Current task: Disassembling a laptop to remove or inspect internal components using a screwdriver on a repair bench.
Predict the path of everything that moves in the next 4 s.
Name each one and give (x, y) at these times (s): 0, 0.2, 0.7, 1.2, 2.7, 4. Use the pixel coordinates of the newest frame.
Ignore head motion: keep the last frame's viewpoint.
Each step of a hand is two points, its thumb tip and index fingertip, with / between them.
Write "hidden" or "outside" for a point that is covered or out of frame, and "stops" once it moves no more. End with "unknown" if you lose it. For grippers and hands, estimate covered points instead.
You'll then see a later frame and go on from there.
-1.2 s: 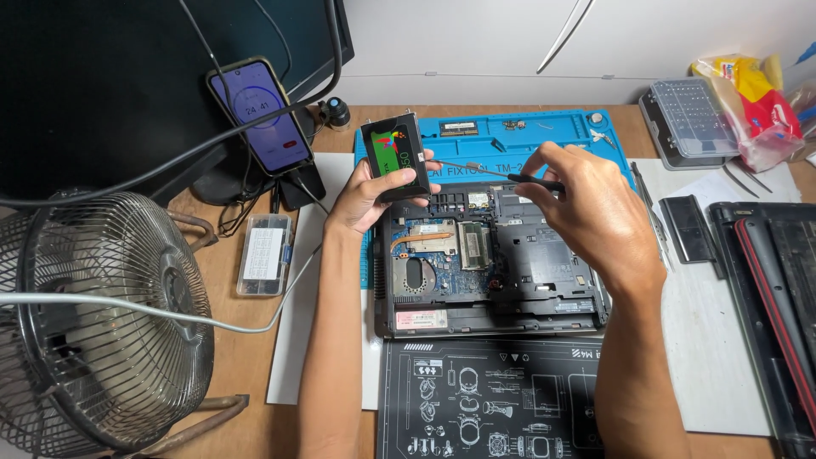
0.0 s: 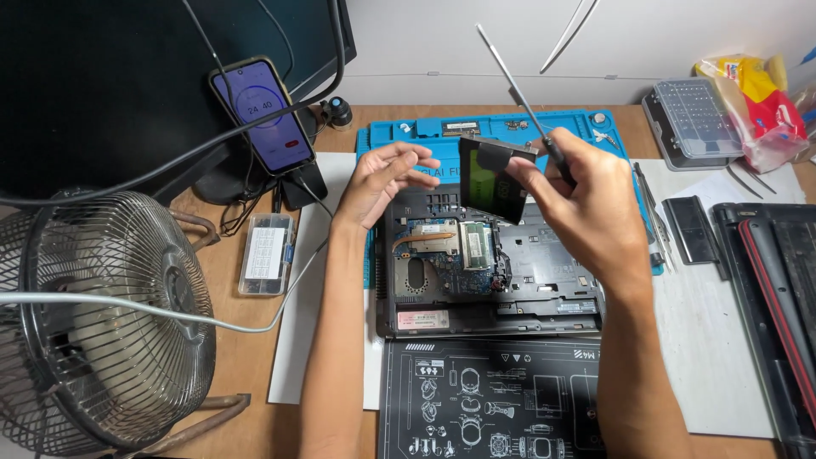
black SSD with green label: (495, 179) (505, 177) (513, 176) (508, 179) (417, 173) (389, 160)
long black-handled screwdriver: (542, 133) (553, 131) (561, 130) (550, 133) (505, 154) (503, 166)
left hand: (417, 158)/(429, 153) (403, 151)/(404, 146) (375, 146)/(386, 144) (374, 148)/(383, 137) (404, 143)/(406, 148) (387, 143)/(395, 140)
right hand: (514, 168)/(535, 175) (525, 163)/(542, 167) (530, 156)/(592, 181) (524, 161)/(585, 183) (498, 182)/(513, 186) (512, 185)/(521, 178)

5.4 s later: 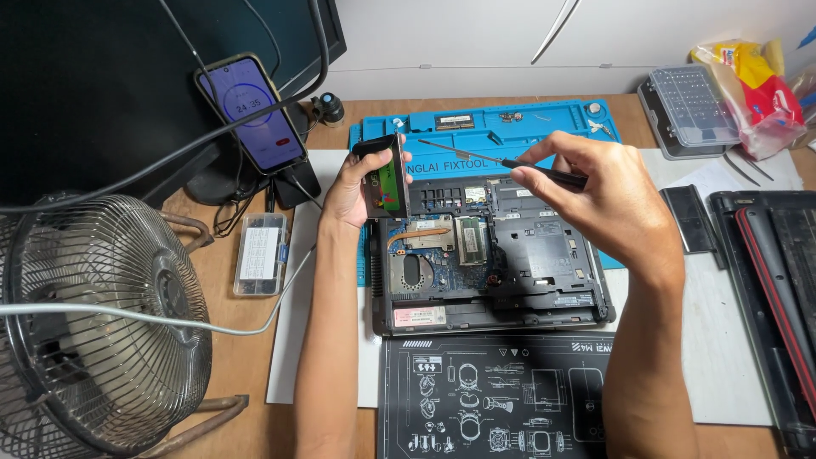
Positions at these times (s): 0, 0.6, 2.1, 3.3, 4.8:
black SSD with green label: (383, 177) (384, 184) (391, 195) stops
long black-handled screwdriver: (502, 162) (496, 171) (501, 181) stops
left hand: (387, 155)/(401, 141) (391, 161)/(400, 149) (405, 178)/(412, 165) (402, 175)/(407, 163) (399, 174)/(405, 162)
right hand: (514, 173)/(525, 179) (506, 180)/(512, 186) (506, 198)/(533, 193) (503, 193)/(531, 192) (514, 170)/(538, 214)

